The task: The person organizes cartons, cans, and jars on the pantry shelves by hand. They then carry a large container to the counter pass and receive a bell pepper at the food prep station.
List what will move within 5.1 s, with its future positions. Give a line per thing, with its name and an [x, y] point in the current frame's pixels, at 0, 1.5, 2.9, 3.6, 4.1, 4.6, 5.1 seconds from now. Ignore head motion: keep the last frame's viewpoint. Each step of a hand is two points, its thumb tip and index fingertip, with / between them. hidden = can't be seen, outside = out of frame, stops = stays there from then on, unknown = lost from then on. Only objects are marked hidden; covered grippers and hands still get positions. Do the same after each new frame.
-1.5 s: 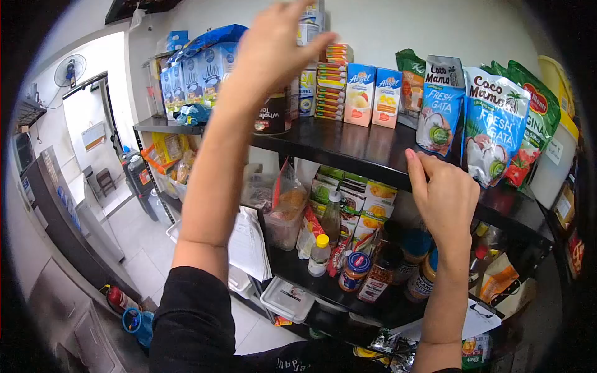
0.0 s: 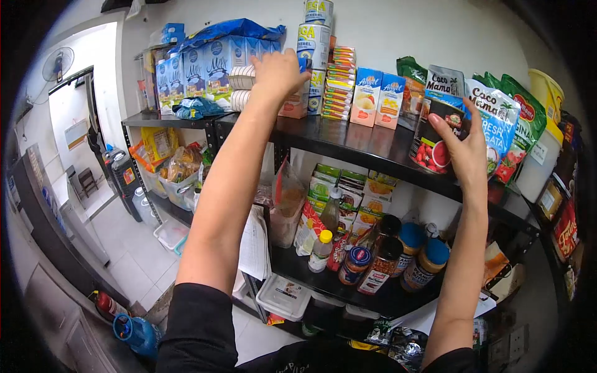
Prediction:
whole peeled tomato can: [438, 136] [423, 130] [367, 107] [362, 106] [361, 108] [369, 107] [361, 109]
blue and peach Angel cream carton: [296, 93] [367, 90] [363, 75] stops
dark blue pouch with yellow lettering: [199, 109] [199, 109] [211, 61] [240, 52] [244, 53] stops
left hand: [307, 77]/[284, 59] [381, 105]/[377, 78] [205, 58]/[192, 45] [273, 57]/[274, 50] [279, 48]/[261, 58] [247, 86]/[225, 50] [207, 313]/[187, 290]
right hand: [434, 118]/[462, 100] [424, 141]/[446, 99] [357, 119]/[391, 81] [365, 122]/[387, 76] [366, 120]/[380, 76] [376, 120]/[385, 80] [374, 169]/[387, 138]

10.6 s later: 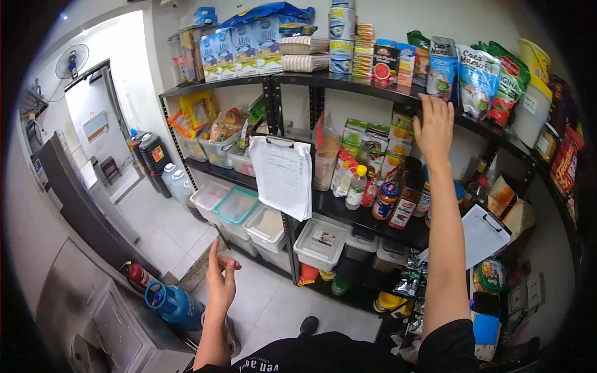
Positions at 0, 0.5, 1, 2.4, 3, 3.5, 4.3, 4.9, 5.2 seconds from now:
black clipboard with worn papers: [283, 176] [283, 176] [283, 176] [276, 180] [269, 181] [285, 176] stops
left hand: [232, 262]/[216, 240] [244, 263]/[236, 247] [260, 251]/[250, 231] [294, 150]/[290, 147] [269, 134]/[273, 148] [287, 150]/[290, 139] [220, 287]/[228, 284] outside unknown
right hand: [420, 117]/[423, 95] [420, 117]/[424, 94] [415, 145]/[424, 120] [296, 205]/[319, 186] [276, 222]/[285, 206] [310, 233]/[311, 229] [334, 323]/[329, 320] outside outside

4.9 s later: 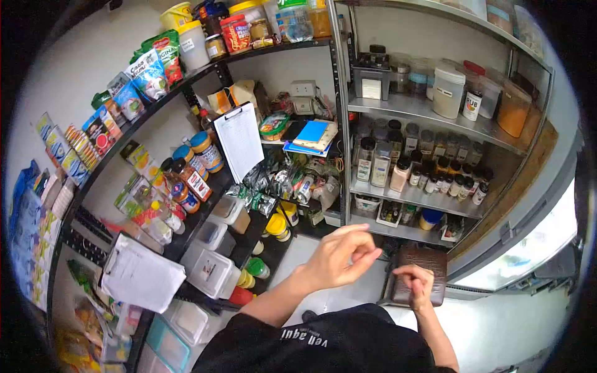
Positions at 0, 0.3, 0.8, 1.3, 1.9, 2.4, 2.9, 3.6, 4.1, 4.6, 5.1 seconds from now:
left hand: [375, 253]/[372, 243] [451, 272]/[454, 266] [470, 246]/[476, 227] [508, 258]/[509, 287] [555, 291]/[551, 301] [562, 271]/[560, 274] unknown
right hand: [413, 280]/[395, 272] [463, 293]/[448, 297] [466, 273]/[471, 266] [485, 266]/[496, 249] [506, 370]/[504, 371] [525, 332]/[523, 331] [555, 304]/[553, 305] unknown

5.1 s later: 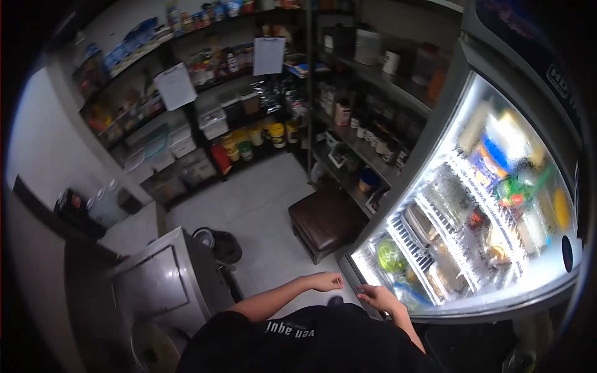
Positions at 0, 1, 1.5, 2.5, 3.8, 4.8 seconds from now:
left hand: [342, 290]/[340, 288] [361, 281]/[361, 269] [416, 347]/[417, 338] [275, 261]/[273, 261] [257, 140]/[254, 140] [269, 136]/[271, 138]
right hand: [359, 296]/[360, 288] [379, 316]/[380, 304] [427, 353]/[428, 342] [324, 282]/[321, 270] [262, 160]/[269, 163] [256, 177]/[258, 179]

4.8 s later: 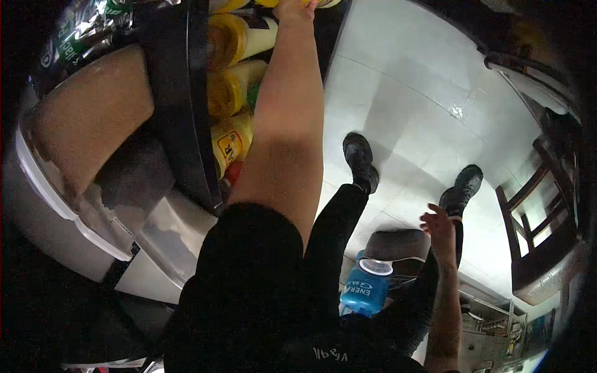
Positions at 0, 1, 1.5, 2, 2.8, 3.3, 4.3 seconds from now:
large mayonnaise tub with yellow lid: [303, 4] [440, 321] outside outside hidden hidden hidden
left hand: outside [432, 358]/[454, 343] outside unknown
right hand: [427, 218]/[428, 206] [462, 269]/[443, 258] [473, 358]/[470, 347] outside unknown

